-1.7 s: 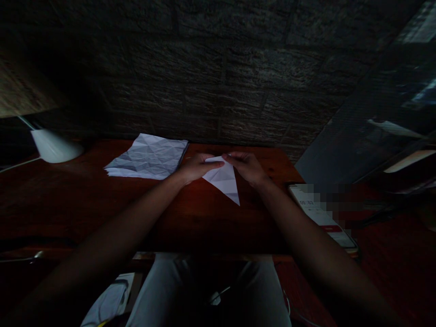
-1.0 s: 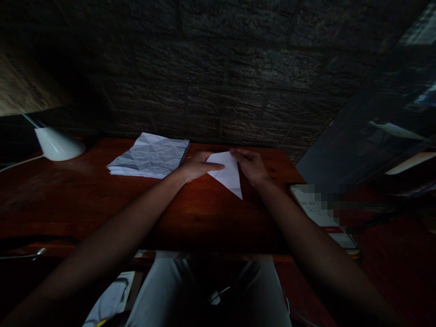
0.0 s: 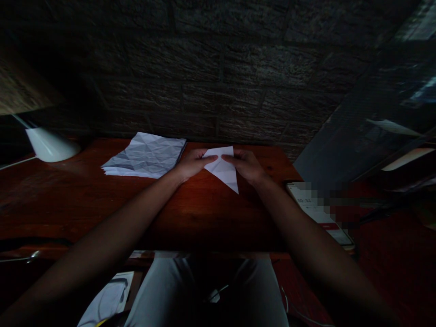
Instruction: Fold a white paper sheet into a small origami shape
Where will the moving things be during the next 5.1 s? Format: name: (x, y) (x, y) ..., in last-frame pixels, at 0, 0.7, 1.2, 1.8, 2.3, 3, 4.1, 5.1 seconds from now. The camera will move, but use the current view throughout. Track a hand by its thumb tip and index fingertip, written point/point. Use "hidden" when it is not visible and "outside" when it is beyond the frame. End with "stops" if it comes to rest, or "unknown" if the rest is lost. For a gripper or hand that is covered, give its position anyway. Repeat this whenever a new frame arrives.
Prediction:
folded white paper: (223, 165) (222, 169) (220, 169) (225, 169) (232, 164) (222, 164) (210, 167) (211, 168)
left hand: (220, 158)/(220, 158) (219, 154)/(217, 154) (216, 149)/(216, 154) (218, 148)/(216, 157) (218, 159)/(221, 145) (216, 154)/(217, 141) (205, 150)/(211, 143) (210, 154)/(216, 145)
right hand: (219, 156)/(219, 156) (217, 153)/(217, 156) (217, 154)/(217, 156) (225, 144)/(227, 156) (234, 139)/(236, 152) (229, 142)/(229, 149) (217, 150)/(219, 151) (216, 152)/(218, 153)

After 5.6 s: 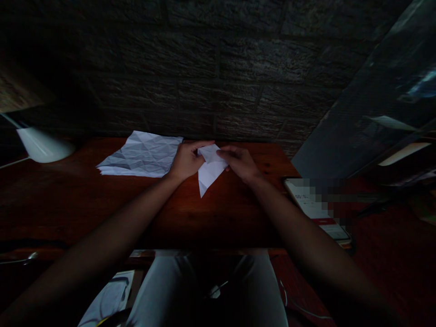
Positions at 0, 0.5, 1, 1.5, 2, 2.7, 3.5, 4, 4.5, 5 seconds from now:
folded white paper: (210, 166) (210, 168) (210, 169) (208, 168) (205, 163) (221, 168) (220, 174) (220, 175) (219, 176) (217, 177)
left hand: (205, 154)/(215, 143) (208, 154)/(218, 146) (207, 155)/(218, 147) (210, 146)/(210, 145) (208, 142)/(203, 146) (216, 151)/(218, 152) (214, 154)/(216, 153) stops

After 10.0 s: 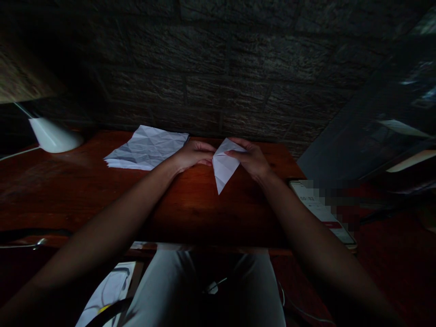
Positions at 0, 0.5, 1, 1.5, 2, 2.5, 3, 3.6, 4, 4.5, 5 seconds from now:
folded white paper: (225, 163) (224, 161) (224, 161) (224, 160) (223, 158) (223, 158) (220, 157) (216, 159) (215, 160) (215, 164) (217, 168)
left hand: (219, 157)/(220, 154) (220, 142)/(220, 150) (223, 147)/(221, 148) (222, 145)/(219, 146) (222, 147)/(221, 148) (220, 148)/(220, 144) (222, 144)/(219, 145) (220, 145)/(218, 140) (220, 142)/(217, 141) (221, 143)/(216, 151) (223, 154)/(215, 162)
right hand: (223, 152)/(225, 139) (224, 151)/(225, 145) (225, 152)/(224, 144) (225, 151)/(230, 136) (224, 151)/(227, 137) (223, 145)/(223, 142) (222, 145)/(221, 142) (220, 146)/(218, 143) (222, 144)/(220, 147) stops

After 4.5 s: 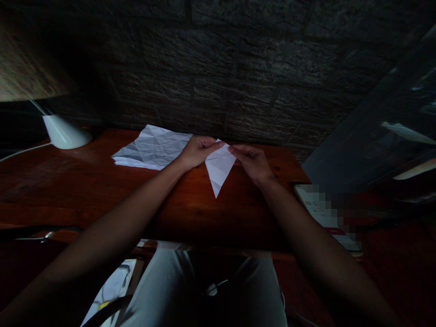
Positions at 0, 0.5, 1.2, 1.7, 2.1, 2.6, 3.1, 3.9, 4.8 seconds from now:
folded white paper: (219, 165) (221, 169) (234, 161) (231, 161) (229, 163) (224, 156) (221, 162) (222, 167) (228, 169)
left hand: (226, 144)/(221, 152) (229, 155)/(220, 163) (228, 159)/(224, 165) (227, 157)/(230, 153) (230, 151)/(226, 160) (226, 145)/(225, 152) (226, 144)/(221, 154) (226, 156)/(223, 157) (225, 164)/(228, 163)
right hand: (227, 147)/(226, 148) (226, 151)/(227, 151) (240, 141)/(241, 140) (236, 142)/(238, 142) (234, 142)/(235, 141) (232, 143)/(233, 143) (228, 148)/(227, 148) (226, 150)/(226, 150) (228, 149)/(230, 148)

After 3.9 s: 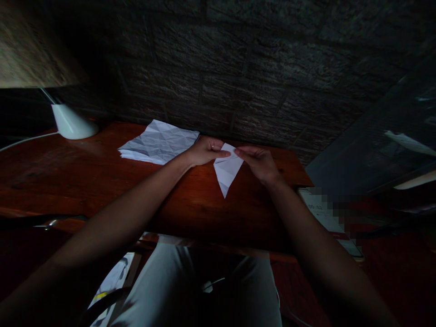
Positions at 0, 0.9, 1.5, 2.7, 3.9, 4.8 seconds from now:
folded white paper: (228, 166) (234, 168) (239, 165) (231, 166) (233, 161) (228, 158)
left hand: (232, 156)/(229, 157) (232, 163)/(233, 162) (234, 163)/(237, 163) (236, 149)/(232, 153) (235, 156)/(236, 149) (230, 139)/(230, 144)
right hand: (233, 150)/(233, 150) (235, 149)/(236, 148) (242, 144)/(243, 144) (234, 149)/(234, 147) (242, 142)/(238, 147) (230, 156)/(231, 148)

